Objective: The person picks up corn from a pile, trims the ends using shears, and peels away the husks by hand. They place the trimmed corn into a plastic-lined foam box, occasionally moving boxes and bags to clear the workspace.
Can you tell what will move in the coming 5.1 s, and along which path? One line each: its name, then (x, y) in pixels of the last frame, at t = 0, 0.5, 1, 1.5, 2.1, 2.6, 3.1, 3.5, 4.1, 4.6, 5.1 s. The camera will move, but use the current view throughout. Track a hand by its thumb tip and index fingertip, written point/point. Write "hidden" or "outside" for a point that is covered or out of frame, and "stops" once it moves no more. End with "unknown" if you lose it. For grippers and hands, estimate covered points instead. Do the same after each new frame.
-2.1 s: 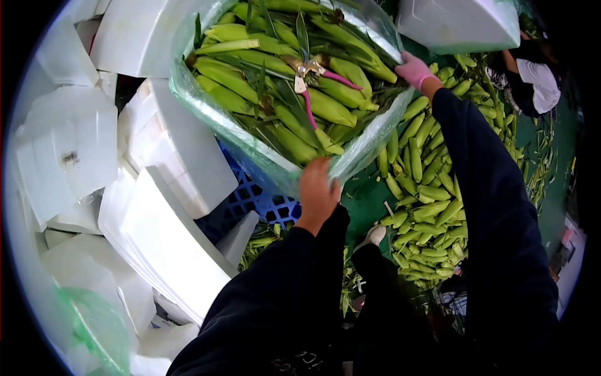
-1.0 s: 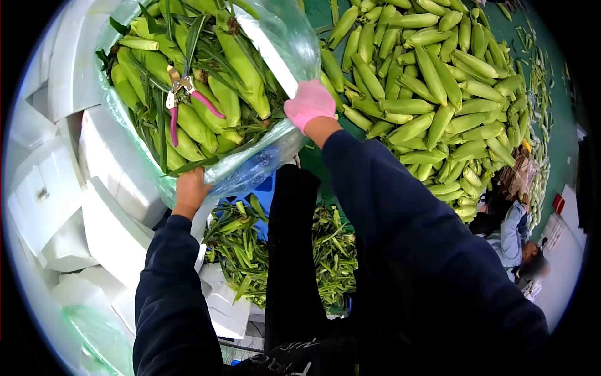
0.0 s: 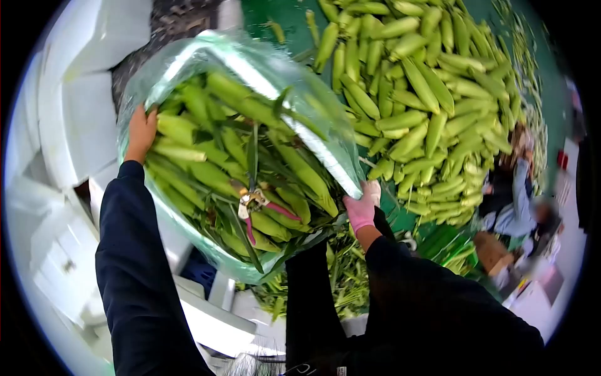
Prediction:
plastic-lined foam box of corn: (239, 158) (233, 165) (272, 188) (285, 187) (284, 193) (287, 199) (300, 213) (298, 192) (313, 210) stops
pink-handled shears: (252, 201) (252, 201) (252, 201) (252, 201) (252, 201) (252, 201) (252, 201) (252, 201) (252, 201) (395, 192) (478, 199)
left hand: (152, 112)/(142, 103) (137, 107)/(134, 107) (181, 153)/(164, 155) (230, 139)/(207, 136) (205, 139)/(183, 135) (166, 202)/(160, 186) (188, 250)/(176, 247) (197, 261)/(183, 258) (329, 290)/(318, 307) (409, 294)/(413, 287) (428, 298)/(429, 279)
right hand: (345, 196)/(358, 181) (352, 189)/(348, 174) (389, 199)/(387, 189) (397, 185)/(395, 179) (392, 173)/(390, 169) (394, 177)/(392, 165) (403, 165)/(397, 151) (441, 187)/(438, 177) (418, 204)/(416, 192) (396, 201)/(395, 196) (496, 282)/(494, 279)

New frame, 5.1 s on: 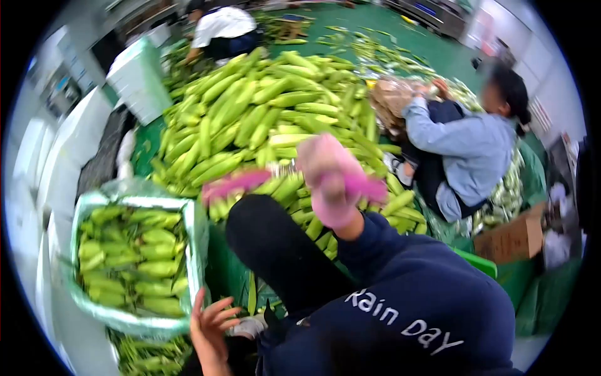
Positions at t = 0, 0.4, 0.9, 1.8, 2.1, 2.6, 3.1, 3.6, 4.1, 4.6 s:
pink-handled shears: (296, 174) (189, 361) (171, 355) (162, 348) (171, 360) outside (151, 347) outside outside outside
ear of corn: hidden hidden hidden (174, 352) (189, 366) outside outside outside outside outside
left hand: (192, 312)/(210, 292) (223, 346)/(240, 343) (220, 337)/(237, 337) (167, 363)/(174, 344) (210, 371)/(192, 372) outside outside outside outside outside
right hand: (307, 174)/(301, 179) (232, 342)/(206, 338) (232, 334)/(223, 334) (227, 330)/(215, 324) (206, 350)/(193, 341) (200, 375)/(194, 370) outside (229, 375)/(217, 366) outside/(189, 372) outside/(196, 373)

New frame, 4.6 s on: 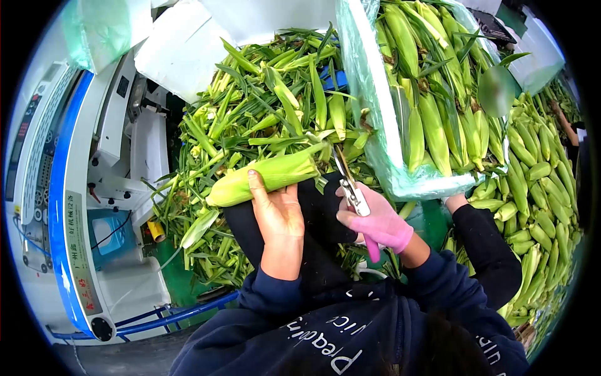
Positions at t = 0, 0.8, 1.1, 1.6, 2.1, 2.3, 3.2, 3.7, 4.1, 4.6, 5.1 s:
pink-handled shears: (352, 191) (366, 212) (345, 218) (359, 197) (392, 205) (439, 230) (472, 255) (496, 251) (552, 287) (470, 270) (376, 229)
ear of corn: (266, 177) (284, 175) (284, 169) (298, 167) (304, 175) (354, 191) (462, 237) (472, 245) hidden hidden hidden
ear of corn: (435, 133) (435, 133) (435, 133) (435, 133) (435, 133) (435, 133) (435, 133) (435, 133) (435, 133) (442, 164) (325, 240)
left hand: (250, 173)/(256, 161) (260, 172)/(275, 157) (259, 170)/(273, 150) (274, 163)/(291, 150) (289, 165)/(306, 158) (342, 178)/(355, 172) (459, 249)/(446, 249) (463, 220)/(458, 239) (430, 130)/(421, 116) (440, 146)/(442, 142) (334, 237)/(329, 216)
right hand: (342, 217)/(342, 198) (351, 234)/(354, 207) (336, 240)/(346, 202) (346, 215)/(354, 184) (382, 229)/(377, 216) (417, 244)/(414, 230) (461, 259)/(465, 246) (487, 253)/(486, 239) (552, 278)/(552, 276) (455, 276)/(463, 256) (370, 257)/(373, 215)

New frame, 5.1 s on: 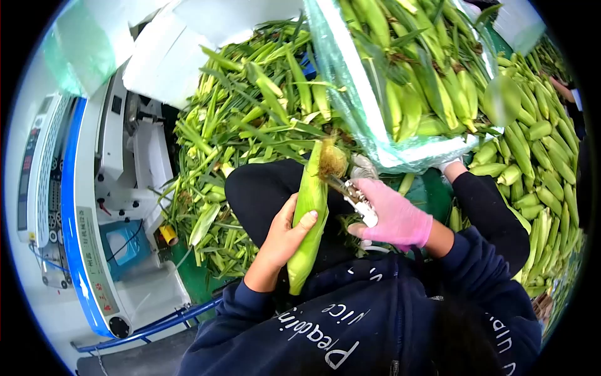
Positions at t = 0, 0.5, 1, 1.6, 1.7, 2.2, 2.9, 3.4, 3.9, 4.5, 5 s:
pink-handled shears: (357, 200) (349, 200) (365, 203) (337, 185) (333, 207) (276, 137) (426, 216) (539, 281) (493, 219) (410, 189) (390, 159)
ear of corn: (310, 216) (306, 225) (259, 208) (277, 161) (273, 177) (269, 225) (403, 195) (549, 266) hidden hidden hidden
ear of corn: hidden hidden hidden hidden hidden hidden hidden (393, 108) (444, 87) (354, 212) (264, 168)
left hand: (316, 212)/(313, 193) (309, 219)/(313, 201) (223, 190)/(249, 178) (235, 167)/(248, 153) (231, 168)/(254, 156) (236, 227)/(282, 185) (399, 182)/(407, 168) (379, 117)/(393, 96) (424, 99)/(429, 56) (347, 192)/(376, 212) (226, 174)/(253, 142)
right hand: (354, 229)/(353, 187) (344, 221)/(337, 190) (357, 227)/(350, 198) (324, 206)/(335, 183) (327, 238)/(324, 219) (273, 177)/(265, 158) (412, 232)/(410, 198) (551, 278)/(550, 263) (492, 238)/(481, 203) (411, 209)/(409, 173) (383, 183)/(365, 171)

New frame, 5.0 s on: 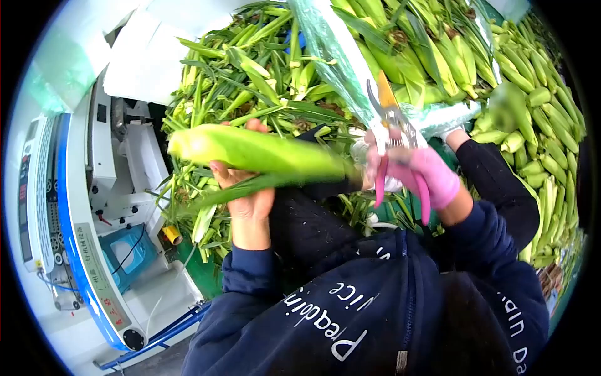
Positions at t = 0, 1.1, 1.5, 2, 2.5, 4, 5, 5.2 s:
pink-handled shears: (394, 130) (389, 191) (385, 190) (385, 208) (383, 197) (476, 198) (379, 206) (384, 151)
ear of corn: (255, 153) (337, 180) (329, 194) (336, 228) (321, 169) hidden hidden hidden
ear of corn: hidden hidden hidden hidden hidden (407, 140) (324, 224) (287, 189)
left hand: (213, 165)/(240, 126) (350, 191)/(338, 169) (341, 207)/(340, 181) (337, 238)/(357, 213) (340, 187)/(318, 153) (396, 125)/(419, 137) (312, 249)/(340, 213) (267, 200)/(313, 175)
right hand: (389, 157)/(367, 145) (382, 219)/(385, 176) (381, 217)/(388, 191) (394, 240)/(381, 206) (378, 233)/(370, 211) (472, 224)/(457, 184) (396, 240)/(380, 220) (384, 200)/(372, 180)

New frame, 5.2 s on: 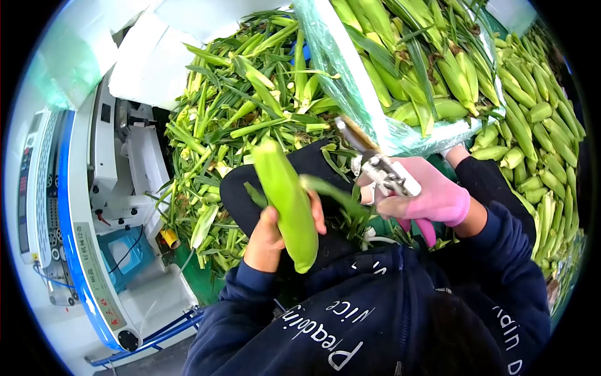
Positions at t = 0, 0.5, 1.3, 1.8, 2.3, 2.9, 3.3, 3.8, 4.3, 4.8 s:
pink-handled shears: (383, 172) (352, 190) (339, 179) (351, 270) (265, 94) (396, 191) (425, 222) (487, 203) (537, 273) (473, 248)
ear of corn: (287, 205) (293, 191) (286, 150) (254, 200) (258, 248) (368, 198) (288, 155) (448, 192) (549, 266) hidden
ear of corn: hidden hidden hidden hidden hidden hidden (459, 80) (459, 80) (461, 89) (448, 72)
left hand: (268, 214)/(313, 191) (283, 189)/(304, 170) (243, 157)/(262, 137) (219, 177)/(271, 168) (221, 243)/(293, 196) (362, 186)/(375, 176) (274, 120)/(281, 125) (462, 136)/(461, 150) (448, 85)/(466, 75) (453, 83)/(444, 50)
right hand: (381, 220)/(370, 199) (347, 221)/(345, 213) (331, 188)/(342, 154) (366, 294)/(340, 278) (263, 127)/(260, 120) (387, 216)/(382, 200) (427, 257)/(400, 226) (474, 222)/(466, 210) (553, 273)/(550, 256) (475, 254)/(457, 245)

